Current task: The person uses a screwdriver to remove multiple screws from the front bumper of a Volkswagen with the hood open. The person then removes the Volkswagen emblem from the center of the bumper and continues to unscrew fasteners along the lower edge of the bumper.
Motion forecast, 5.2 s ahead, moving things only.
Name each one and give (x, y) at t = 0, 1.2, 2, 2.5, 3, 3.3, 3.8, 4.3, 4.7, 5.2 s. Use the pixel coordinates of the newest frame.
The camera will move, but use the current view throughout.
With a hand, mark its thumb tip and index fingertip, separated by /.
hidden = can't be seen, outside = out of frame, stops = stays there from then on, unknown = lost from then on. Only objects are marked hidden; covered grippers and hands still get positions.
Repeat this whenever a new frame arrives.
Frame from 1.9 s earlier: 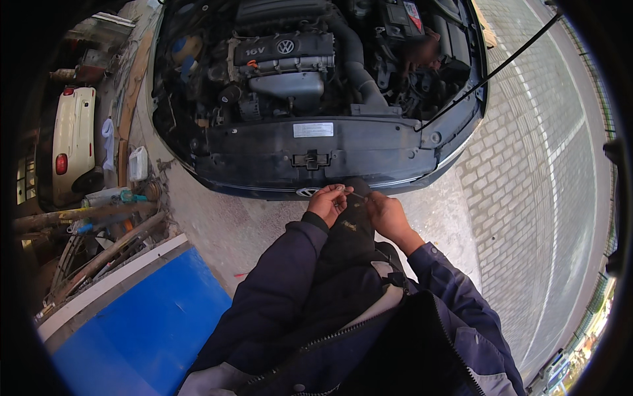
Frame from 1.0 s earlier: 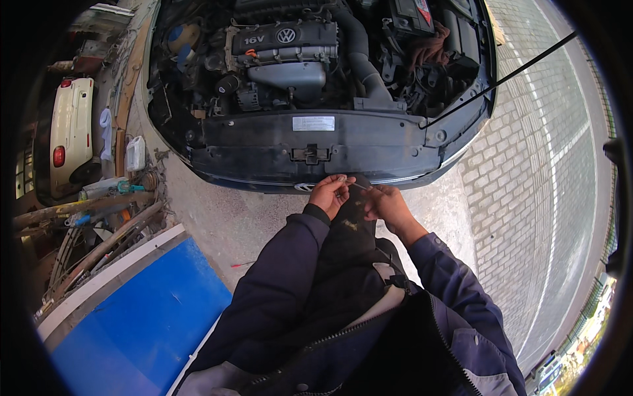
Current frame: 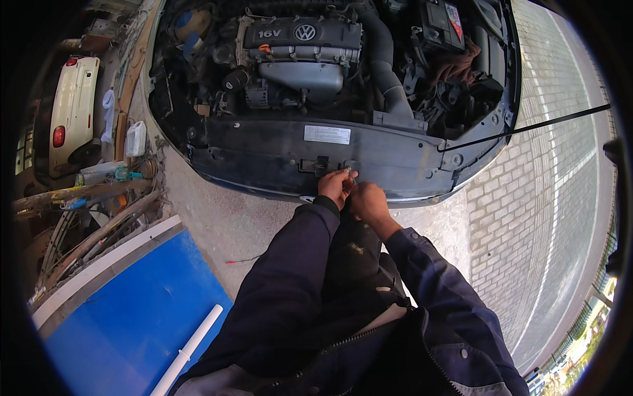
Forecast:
left hand: (347, 171)/(350, 172) (351, 167)/(357, 171) (356, 164)/(358, 170) (356, 163)/(355, 170) (356, 161)/(355, 169) (357, 163)/(361, 171) (355, 163)/(360, 169) (355, 166)/(360, 172) (357, 167)/(359, 173) (352, 169)/(359, 175)
right hand: (353, 197)/(357, 197) (352, 184)/(367, 189) (353, 184)/(365, 185) (355, 178)/(360, 192) (360, 185)/(369, 185) (357, 176)/(355, 190) (357, 178)/(360, 181) (358, 185)/(367, 184) (356, 181)/(368, 190) (357, 175)/(349, 190)

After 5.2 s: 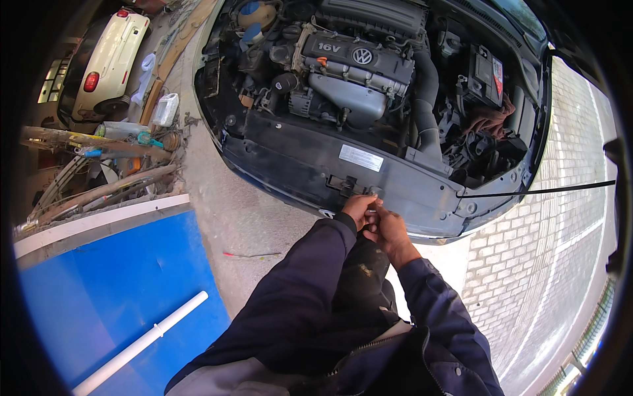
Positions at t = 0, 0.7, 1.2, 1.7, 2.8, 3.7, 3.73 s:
left hand: (374, 195)/(379, 202) (373, 194)/(374, 199) (373, 194)/(374, 199) (325, 229)/(330, 233) (307, 220)/(310, 226) (303, 224)/(306, 230) (303, 224)/(306, 230)
right hand: (379, 202)/(369, 214) (379, 205)/(377, 213) (379, 208)/(380, 215) (371, 202)/(369, 213) (364, 210)/(374, 211) (377, 213)/(386, 217) (377, 213)/(386, 216)

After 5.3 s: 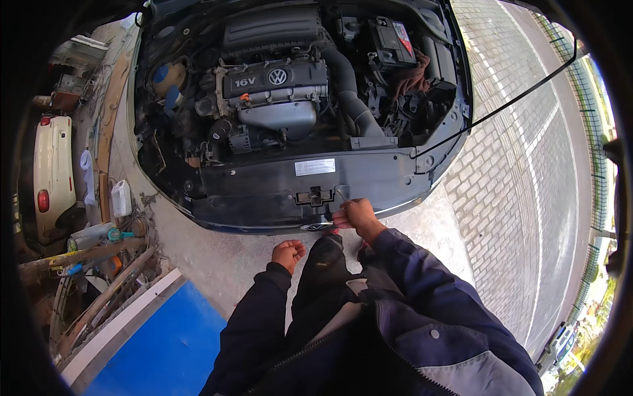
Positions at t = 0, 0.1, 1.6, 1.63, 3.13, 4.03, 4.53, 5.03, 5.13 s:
L-shaped metal Torx key screwdriver: (343, 198) (340, 201) (437, 223) (439, 222) (425, 195) (419, 188) (409, 196) stops
left hand: (295, 249)/(297, 242) (299, 248)/(301, 241) (412, 214)/(416, 212) (413, 212)/(416, 211) (408, 185)/(410, 186) (402, 184)/(408, 183) stops
right hand: (344, 203)/(339, 206) (340, 200)/(334, 206) (447, 233)/(445, 233) (449, 231)/(447, 230) (430, 199)/(425, 205) (423, 191)/(425, 199) (421, 197)/(420, 189) stops

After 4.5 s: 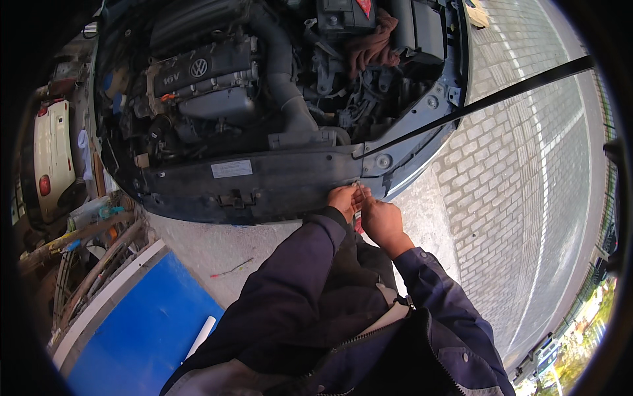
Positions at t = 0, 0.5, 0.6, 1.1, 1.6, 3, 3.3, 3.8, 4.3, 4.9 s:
left hand: (355, 183)/(361, 186) (354, 184)/(362, 187) (354, 183)/(361, 187) (353, 181)/(359, 184) (355, 183)/(363, 187) (359, 181)/(363, 183) (358, 180)/(361, 183) (355, 179)/(360, 186) (363, 199)/(376, 218) (364, 194)/(374, 203)
right hand: (368, 208)/(370, 196) (367, 207)/(367, 193) (366, 202)/(367, 196) (358, 188)/(362, 198) (359, 190)/(360, 196) (366, 204)/(374, 204) (369, 206)/(374, 205) (364, 193)/(362, 209) (362, 193)/(356, 203) (359, 186)/(356, 203)

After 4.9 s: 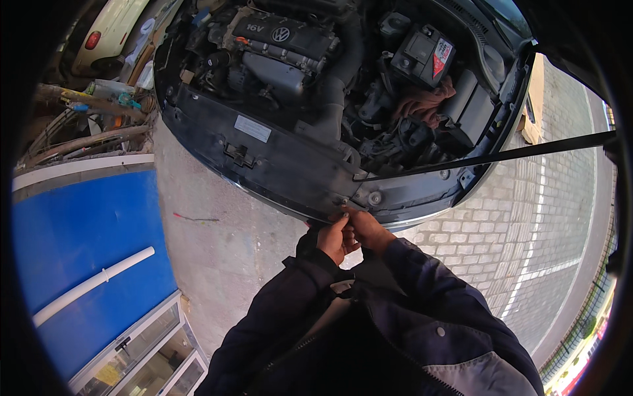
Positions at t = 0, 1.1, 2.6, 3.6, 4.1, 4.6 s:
left hand: (345, 215)/(349, 227) (346, 222)/(341, 221) (357, 207)/(363, 221) (357, 210)/(354, 218) (357, 210)/(357, 226) (348, 218)/(343, 213)
right hand: (345, 207)/(335, 219) (345, 204)/(341, 209) (348, 200)/(351, 211) (348, 205)/(345, 205) stops

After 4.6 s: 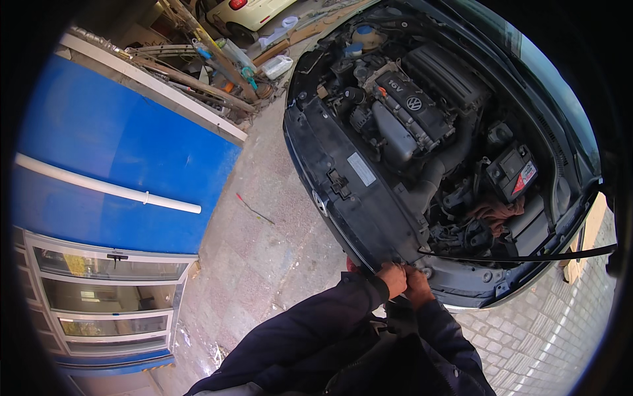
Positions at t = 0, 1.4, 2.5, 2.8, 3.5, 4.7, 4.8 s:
L-shaped metal Torx key screwdriver: hidden (393, 280) (359, 252) (343, 229) (326, 187) (379, 84) (380, 81)
left hand: (397, 279)/(394, 273) (389, 286)/(387, 294) (269, 245)/(270, 250) (258, 237)/(260, 242) (248, 167)/(248, 172) (333, 101)/(328, 100) (333, 102)/(328, 101)
right hand: (398, 272)/(397, 269) (396, 269)/(393, 276) (358, 250)/(354, 250) (345, 233)/(341, 234) (326, 181)/(324, 183) (377, 84)/(374, 92) (381, 78)/(379, 87)

